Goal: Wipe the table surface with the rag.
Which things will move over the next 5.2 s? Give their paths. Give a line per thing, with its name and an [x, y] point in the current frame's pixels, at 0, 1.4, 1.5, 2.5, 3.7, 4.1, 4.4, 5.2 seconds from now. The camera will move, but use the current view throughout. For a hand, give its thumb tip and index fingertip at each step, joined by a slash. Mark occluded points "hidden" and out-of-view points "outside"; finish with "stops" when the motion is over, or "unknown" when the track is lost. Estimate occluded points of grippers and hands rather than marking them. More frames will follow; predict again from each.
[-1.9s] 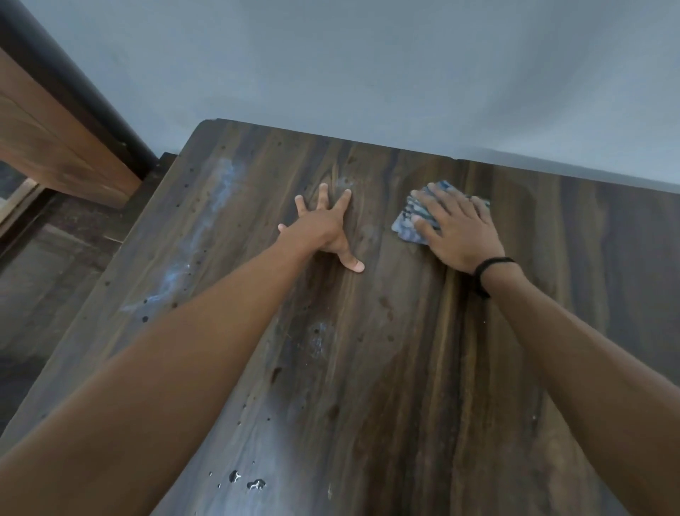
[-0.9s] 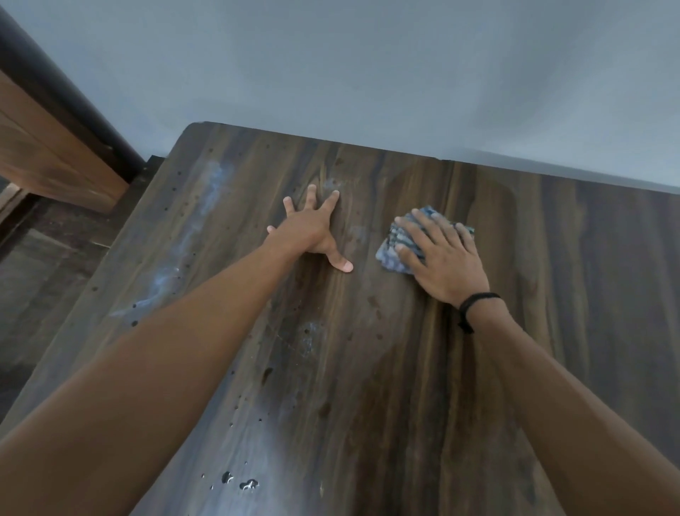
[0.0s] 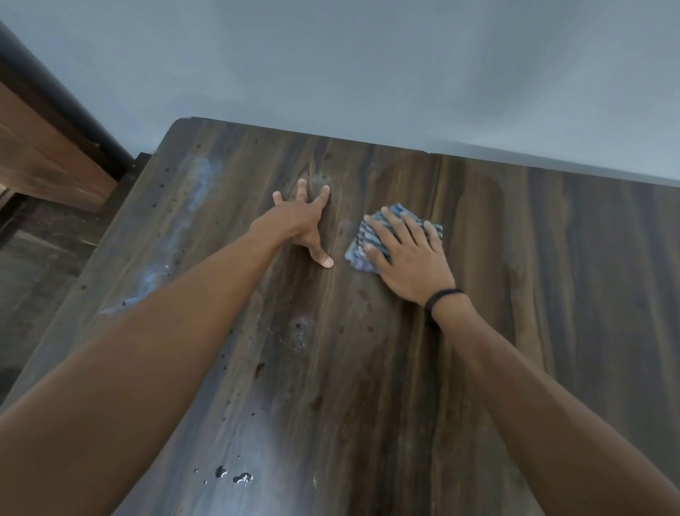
blue patterned rag: [392, 238] [386, 288] [362, 304] [334, 437] outside outside outside outside
left hand: [330, 269]/[322, 186] [328, 268]/[316, 203] [328, 278]/[318, 211] [283, 365]/[281, 272] [280, 400]/[276, 302] stops
right hand: [374, 246]/[375, 215] [363, 293]/[370, 262] [336, 313]/[341, 278] [308, 458]/[310, 403] outside/[276, 499] outside outside outside/[256, 491]

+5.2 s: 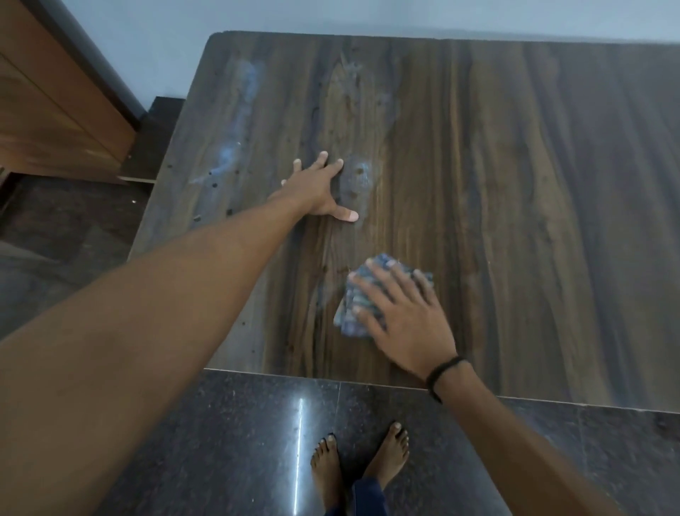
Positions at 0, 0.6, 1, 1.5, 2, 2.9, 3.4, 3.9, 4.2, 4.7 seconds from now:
blue patterned rag: [381, 296] [360, 292] [381, 241] [355, 227] [384, 188] [380, 143] [366, 138] [393, 117] [389, 110] [376, 97]
left hand: [358, 220]/[338, 160] [314, 219]/[306, 152] [312, 216]/[305, 150] [302, 232]/[306, 153] [299, 230]/[304, 152] [309, 205]/[309, 131] [318, 161]/[316, 98] [317, 160]/[316, 98] [317, 161]/[316, 98] [323, 141]/[314, 82]
right hand: [363, 307]/[359, 273] [344, 308]/[333, 276] [364, 249]/[364, 220] [335, 234]/[335, 204] [364, 192]/[370, 170] [362, 149]/[364, 127] [349, 143]/[349, 119] [376, 120]/[381, 102] [372, 113]/[375, 95] [359, 101]/[362, 82]

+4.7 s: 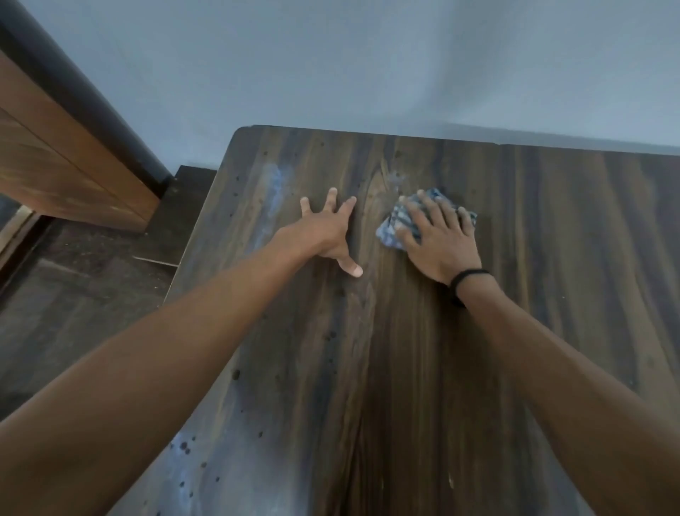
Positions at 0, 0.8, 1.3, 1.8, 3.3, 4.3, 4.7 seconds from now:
blue patterned rag: [424, 221] [459, 177] [425, 180] [429, 155] [385, 155] [378, 220] [367, 224]
left hand: [357, 275]/[350, 197] [360, 232]/[352, 162] [360, 233]/[355, 162] [361, 232]/[354, 161] [325, 211]/[312, 147] stops
right hand: [404, 227]/[408, 199] [437, 178]/[447, 158] [407, 184]/[409, 160] [406, 156]/[414, 137] [366, 156]/[373, 136] [360, 228]/[360, 201] [348, 232]/[348, 204]

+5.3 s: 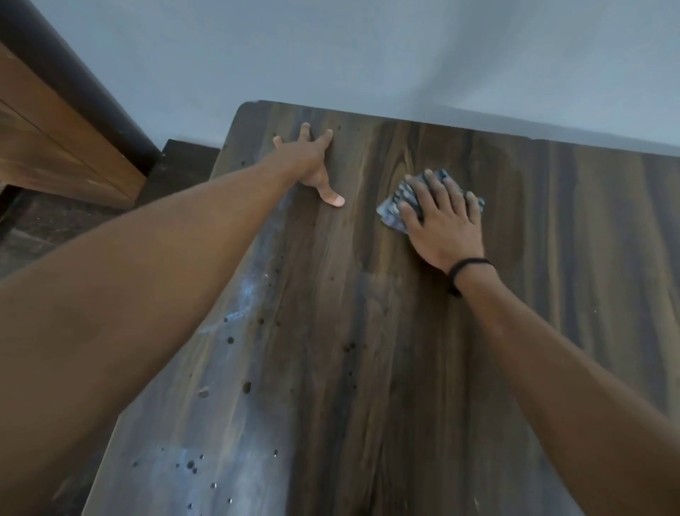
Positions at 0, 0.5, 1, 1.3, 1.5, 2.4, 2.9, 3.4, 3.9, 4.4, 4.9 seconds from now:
blue patterned rag: [428, 204] [393, 230] [374, 294] [379, 262] [392, 286] [422, 282] [329, 384] [376, 407] [365, 411] [329, 515] [388, 483]
left hand: [341, 205]/[327, 131] [343, 208]/[328, 133] [343, 213]/[333, 150] [334, 245]/[326, 171] [324, 271]/[317, 189] [312, 293]/[307, 209] [318, 300]/[297, 221] [301, 330]/[287, 243] [311, 358]/[291, 267] [306, 364]/[290, 269] [300, 397]/[282, 298]
right hand: [407, 207]/[412, 180] [370, 238]/[374, 204] [349, 310]/[351, 271] [354, 272]/[361, 237] [370, 295]/[373, 258] [393, 290]/[404, 256] [303, 402]/[309, 355] [352, 422]/[356, 368] [331, 425]/[350, 372] outside/[304, 476] [357, 493]/[374, 436]

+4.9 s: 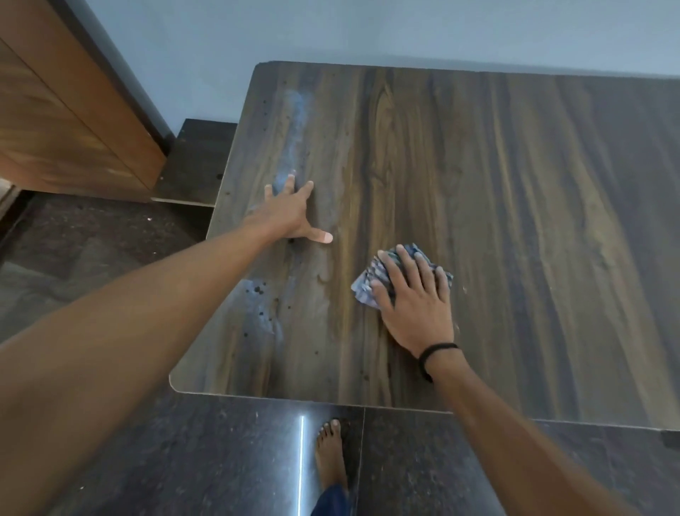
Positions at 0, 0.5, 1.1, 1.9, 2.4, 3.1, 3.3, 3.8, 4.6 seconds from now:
blue patterned rag: [401, 279] [351, 361] [382, 306] [321, 342] [334, 263] [342, 235] [336, 256] [358, 199] [343, 179]
left hand: [330, 242]/[308, 181] [316, 271]/[295, 205] [316, 272]/[295, 206] [285, 242]/[274, 177] [283, 242]/[273, 174] [285, 242]/[274, 172] [281, 236]/[273, 169] [290, 213]/[283, 148] [288, 212]/[283, 147]
right hand: [380, 284]/[387, 255] [330, 373]/[327, 333] [354, 312]/[366, 280] [301, 364]/[289, 329] [314, 272]/[319, 243] [319, 243]/[326, 216] [321, 267]/[314, 240] [336, 206]/[341, 182] [331, 189]/[324, 169]

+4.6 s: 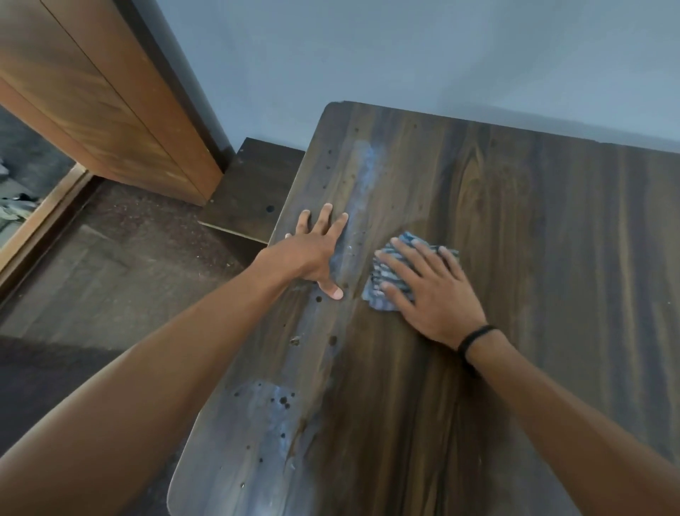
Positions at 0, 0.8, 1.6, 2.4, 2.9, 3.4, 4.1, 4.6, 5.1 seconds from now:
blue patterned rag: [407, 272] [456, 199] [433, 166] [435, 127] [417, 156] [414, 164] [407, 175] [395, 209] [421, 213]
left hand: [334, 298]/[341, 214] [365, 218]/[364, 147] [364, 218]/[361, 144] [365, 215]/[361, 142] [364, 216]/[358, 143] [338, 215]/[359, 143] [337, 217]/[358, 145] [337, 217]/[359, 145] [338, 225]/[358, 154]
right hand: [390, 285]/[385, 252] [434, 200]/[442, 178] [415, 169]/[419, 147] [417, 122]/[425, 107] [401, 159]/[403, 137] [395, 166]/[401, 146] [392, 179]/[395, 157] [375, 213]/[382, 189] [399, 214]/[411, 193]

